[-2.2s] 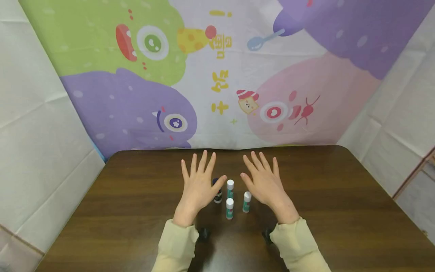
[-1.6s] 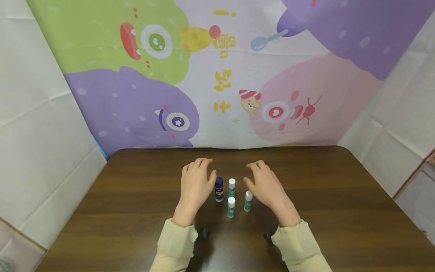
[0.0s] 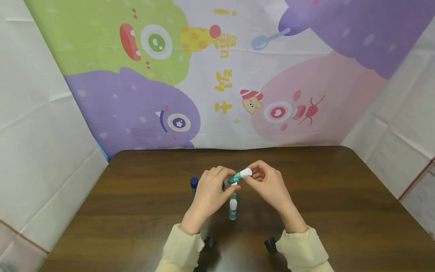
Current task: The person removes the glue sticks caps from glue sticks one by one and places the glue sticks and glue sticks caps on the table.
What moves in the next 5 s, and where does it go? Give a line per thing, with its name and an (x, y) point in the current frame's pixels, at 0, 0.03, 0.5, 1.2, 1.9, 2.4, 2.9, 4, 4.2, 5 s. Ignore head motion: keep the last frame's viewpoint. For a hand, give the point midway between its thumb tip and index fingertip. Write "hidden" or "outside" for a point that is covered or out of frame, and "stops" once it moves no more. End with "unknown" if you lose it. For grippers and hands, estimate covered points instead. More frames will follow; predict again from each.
green glue stick: (235, 178) (234, 178) (229, 176) (230, 177) (229, 176) (221, 172) (212, 167) (188, 160) (184, 161) (180, 174)
white glue stick cap: (246, 173) (246, 173) (240, 173) (241, 175) (245, 173) (246, 172) (250, 171) (261, 164) (268, 162) (284, 174)
left hand: (235, 179) (235, 179) (232, 174) (232, 175) (229, 173) (222, 169) (213, 165) (189, 158) (186, 159) (179, 169)
right hand: (241, 171) (241, 171) (237, 172) (237, 172) (239, 171) (241, 170) (245, 168) (255, 159) (263, 156) (278, 169)

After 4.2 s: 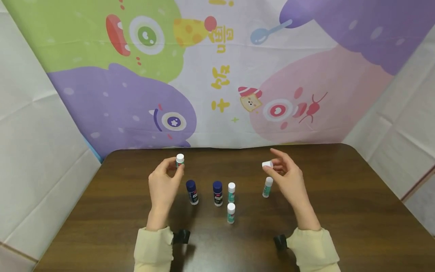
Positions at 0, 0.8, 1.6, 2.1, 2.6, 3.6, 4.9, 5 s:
green glue stick: (179, 163) (176, 176) (177, 182) stops
white glue stick cap: (267, 165) (283, 175) (287, 184) stops
left hand: (181, 161) (175, 170) (175, 177) (173, 178) (173, 179) (169, 177) (215, 185) (217, 187)
right hand: (262, 158) (278, 170) (280, 180) (281, 182) (281, 182) (283, 172) (225, 204) (225, 205)

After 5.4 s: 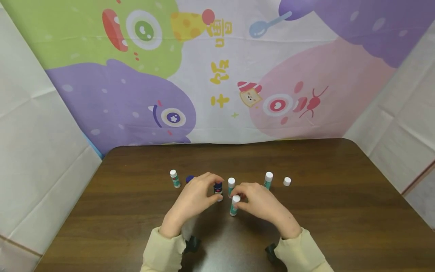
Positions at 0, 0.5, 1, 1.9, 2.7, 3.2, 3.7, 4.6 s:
green glue stick: (234, 209) (233, 196) (230, 189) (230, 185) (230, 185) (227, 183) (219, 179) (192, 167)
white glue stick cap: (236, 199) (242, 187) (240, 183) (243, 183) (243, 183) (247, 181) (252, 176) (269, 169)
left hand: (221, 186) (228, 190) (231, 189) (229, 183) (229, 183) (226, 182) (218, 178) (193, 166)
right hand: (230, 197) (234, 187) (235, 182) (236, 181) (237, 181) (239, 180) (246, 174) (262, 167)

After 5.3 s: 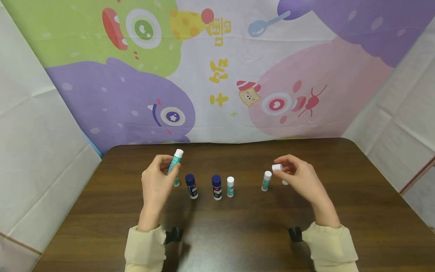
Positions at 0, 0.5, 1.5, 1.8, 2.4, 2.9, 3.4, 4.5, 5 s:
green glue stick: (175, 162) (168, 161) (164, 171) (162, 172) (163, 179) (163, 184) (164, 187) stops
white glue stick cap: (277, 168) (282, 167) (290, 171) (291, 177) (295, 182) (297, 184) stops
left hand: (176, 160) (170, 157) (164, 169) (163, 169) (163, 175) (162, 179) (161, 181) (160, 184) (160, 180)
right hand: (270, 166) (275, 165) (282, 168) (284, 173) (287, 179) (290, 182) (290, 183) (291, 185) (290, 178)

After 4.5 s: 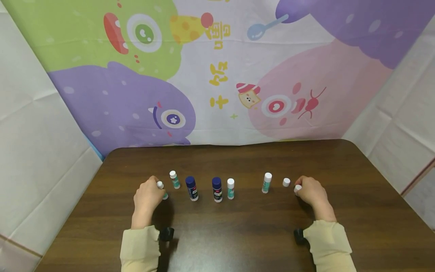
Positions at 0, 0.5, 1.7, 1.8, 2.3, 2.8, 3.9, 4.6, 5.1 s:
green glue stick: (266, 186) (266, 186) (266, 186) (266, 186) (265, 188) (258, 184) (237, 187) stops
white glue stick cap: (268, 177) (268, 177) (268, 177) (268, 177) (268, 180) (265, 175) (250, 182) stops
left hand: (161, 186) (161, 182) (191, 171) (194, 170) (205, 172) (216, 175) (232, 186) stops
right hand: (291, 187) (290, 180) (260, 176) (259, 176) (262, 179) (257, 175) (242, 181) stops

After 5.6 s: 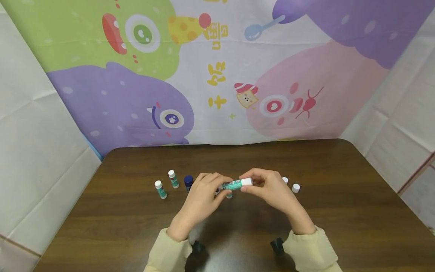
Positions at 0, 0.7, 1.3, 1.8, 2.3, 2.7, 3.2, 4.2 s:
green glue stick: (233, 185) (227, 180) (206, 169) (183, 161) (163, 156) (154, 157) (143, 159) (141, 179)
white glue stick cap: (247, 182) (251, 179) (260, 174) (268, 170) (275, 168) (280, 167) (287, 165) (296, 166)
left hand: (229, 185) (222, 181) (203, 170) (183, 162) (167, 158) (157, 160) (146, 161) (143, 179)
right hand: (238, 182) (241, 179) (250, 174) (258, 170) (265, 168) (269, 167) (275, 165) (286, 164)

